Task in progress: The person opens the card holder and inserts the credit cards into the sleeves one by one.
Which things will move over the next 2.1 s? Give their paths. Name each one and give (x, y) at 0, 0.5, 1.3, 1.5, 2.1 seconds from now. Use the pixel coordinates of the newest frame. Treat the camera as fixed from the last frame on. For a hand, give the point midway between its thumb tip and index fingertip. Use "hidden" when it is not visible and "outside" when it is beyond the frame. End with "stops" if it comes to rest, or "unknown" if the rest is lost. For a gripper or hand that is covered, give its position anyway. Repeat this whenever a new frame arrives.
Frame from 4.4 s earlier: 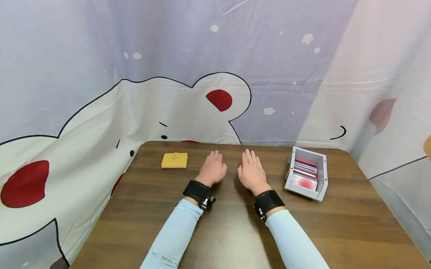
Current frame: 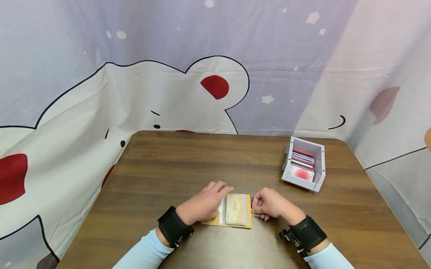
left hand: (227, 200) (245, 210) (227, 209) (215, 212) (215, 214)
right hand: (256, 214) (255, 213) (255, 213) (255, 213) (275, 183)

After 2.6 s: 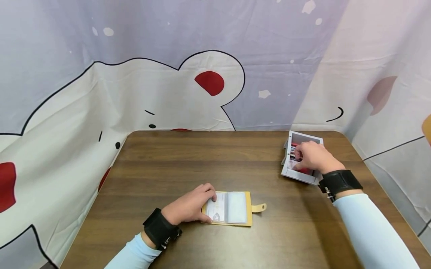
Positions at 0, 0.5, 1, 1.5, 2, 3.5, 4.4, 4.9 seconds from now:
white card with red circles: (301, 168) (301, 163) (301, 162) (291, 153) (235, 193) (238, 216) (238, 207) (238, 207)
right hand: (299, 164) (300, 159) (300, 158) (297, 155) (239, 192) (230, 210) (272, 164) (300, 164)

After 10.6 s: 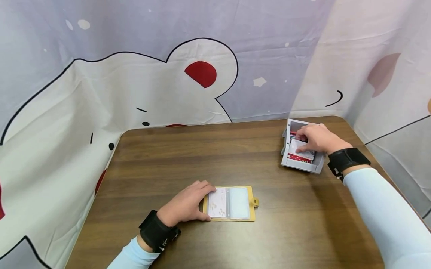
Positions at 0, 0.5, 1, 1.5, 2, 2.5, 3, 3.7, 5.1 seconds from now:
white card with cartoon drawing: (301, 149) (292, 150) (235, 194) (227, 207) (233, 209) (239, 210) (240, 202) stops
red VIP card: (299, 158) (299, 158) (299, 158) (299, 158) (299, 158) (299, 158) (299, 158) (299, 158) (258, 193)
right hand: (300, 148) (297, 150) (238, 192) (227, 205) (230, 207) (233, 208) (242, 184) (295, 151) (262, 192)

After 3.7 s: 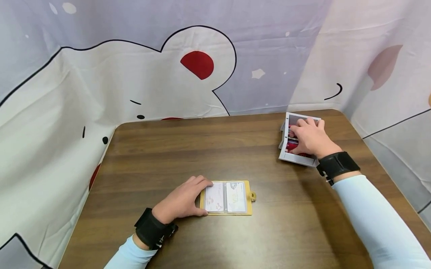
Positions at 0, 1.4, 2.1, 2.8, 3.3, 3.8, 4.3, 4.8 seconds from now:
white card with cartoon drawing: (236, 197) (236, 197) (236, 197) (220, 196) (220, 199) (222, 199) (220, 198) (231, 199)
red VIP card: (296, 149) (256, 189) (253, 192) (241, 184) (232, 180) (233, 182) (243, 184) (243, 186)
left hand: (212, 201) (214, 201) (248, 202) (225, 198) (228, 199) (228, 199) (220, 201) (235, 200)
right hand: (294, 145) (260, 187) (257, 190) (245, 184) (235, 181) (236, 184) (247, 184) (247, 185)

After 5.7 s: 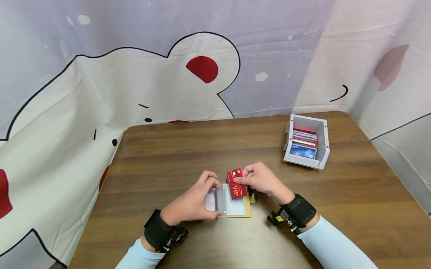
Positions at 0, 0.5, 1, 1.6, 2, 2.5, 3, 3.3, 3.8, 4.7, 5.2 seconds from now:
red VIP card: (237, 184) (228, 185) (228, 195) (219, 196) stops
blue credit card: (303, 152) (303, 152) (303, 152) (303, 152) (303, 152) (303, 152) (303, 152) (304, 145) (300, 142) (228, 196) (236, 202)
left hand: (221, 203) (209, 208) (210, 208) (214, 200) stops
right hand: (242, 183) (233, 186) (233, 196) (228, 197) (228, 194) (290, 136) (299, 144) (302, 142) (306, 141) (228, 191) (229, 196)

